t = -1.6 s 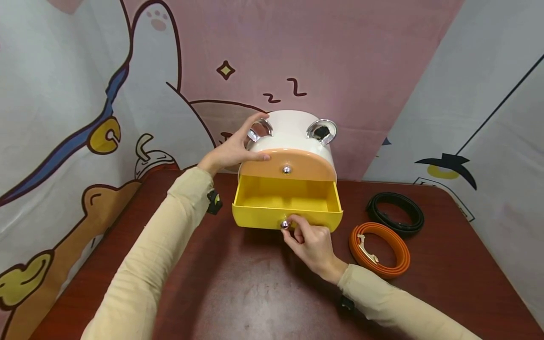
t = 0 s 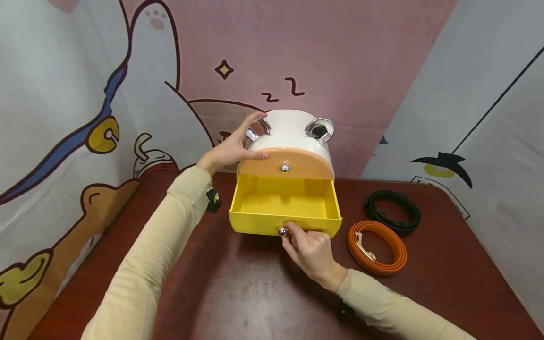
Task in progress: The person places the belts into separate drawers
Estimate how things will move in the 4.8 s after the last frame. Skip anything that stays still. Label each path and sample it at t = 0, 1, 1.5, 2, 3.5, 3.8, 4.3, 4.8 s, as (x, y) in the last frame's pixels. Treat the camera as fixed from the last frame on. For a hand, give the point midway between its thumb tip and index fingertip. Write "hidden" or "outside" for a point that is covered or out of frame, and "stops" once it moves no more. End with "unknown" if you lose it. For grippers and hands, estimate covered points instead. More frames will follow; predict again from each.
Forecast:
right hand: (290, 231) (288, 246) (297, 240) (312, 222) (362, 209) (370, 210) (390, 206) (415, 205)

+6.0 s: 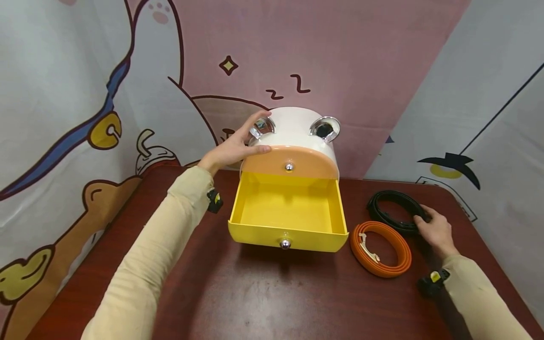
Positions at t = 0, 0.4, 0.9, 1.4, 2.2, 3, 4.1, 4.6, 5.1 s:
coiled black belt: (397, 212) (398, 210) (395, 203) (388, 201) (380, 197) (379, 193) (353, 199) (340, 201) (327, 201)
right hand: (426, 211) (428, 208) (427, 197) (419, 193) (413, 188) (414, 184) (384, 183) (370, 184) (357, 183)

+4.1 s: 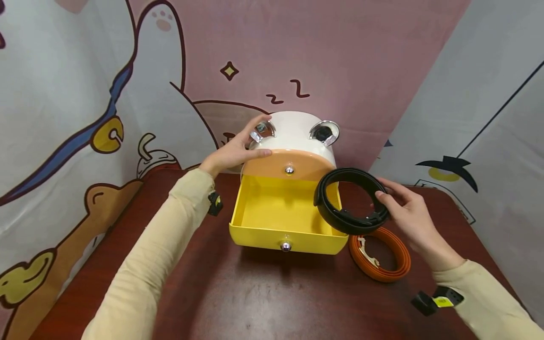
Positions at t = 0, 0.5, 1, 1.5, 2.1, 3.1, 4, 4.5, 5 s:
coiled black belt: (352, 201) (340, 203) (327, 202) (316, 200) (310, 200) (298, 205) stops
right hand: (383, 185) (369, 186) (356, 185) (344, 184) (337, 183) (312, 203) (310, 209) (305, 222) (299, 234)

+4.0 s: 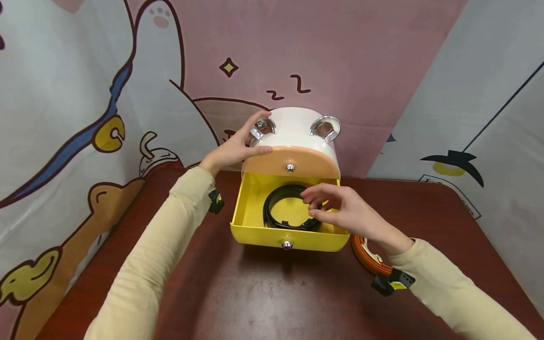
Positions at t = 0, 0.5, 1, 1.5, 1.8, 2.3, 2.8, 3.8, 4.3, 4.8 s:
yellow drawer: (288, 216) (288, 216) (288, 216) (288, 216) (288, 216) (289, 215) (289, 214) (289, 212) (289, 206) (288, 201)
right hand: (311, 207) (306, 220) (300, 232) (295, 245) (292, 250) (290, 251) (289, 247) (290, 242) (290, 223) (289, 217)

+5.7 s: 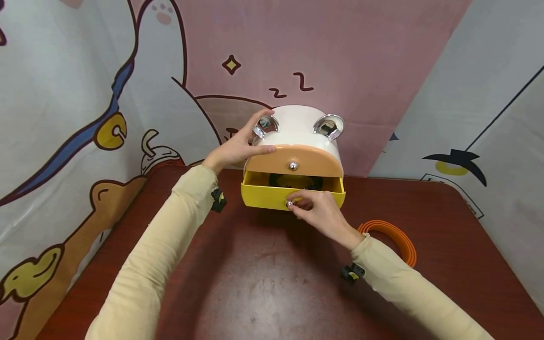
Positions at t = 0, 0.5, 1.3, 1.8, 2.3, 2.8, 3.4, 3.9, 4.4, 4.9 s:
right hand: (294, 206) (294, 201) (295, 197) (295, 194) stops

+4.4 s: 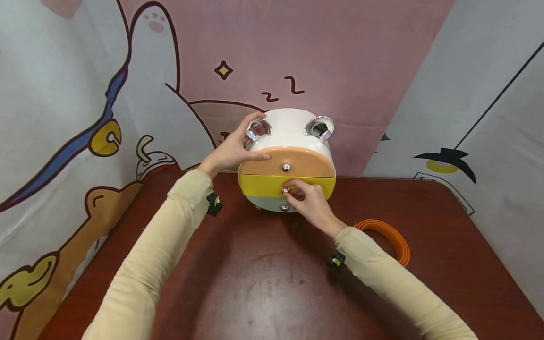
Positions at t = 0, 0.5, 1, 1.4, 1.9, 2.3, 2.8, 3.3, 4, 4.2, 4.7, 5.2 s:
right hand: (289, 193) (288, 192) (288, 191) (289, 191) (291, 193) (294, 195) (297, 204) (293, 209) (289, 212) stops

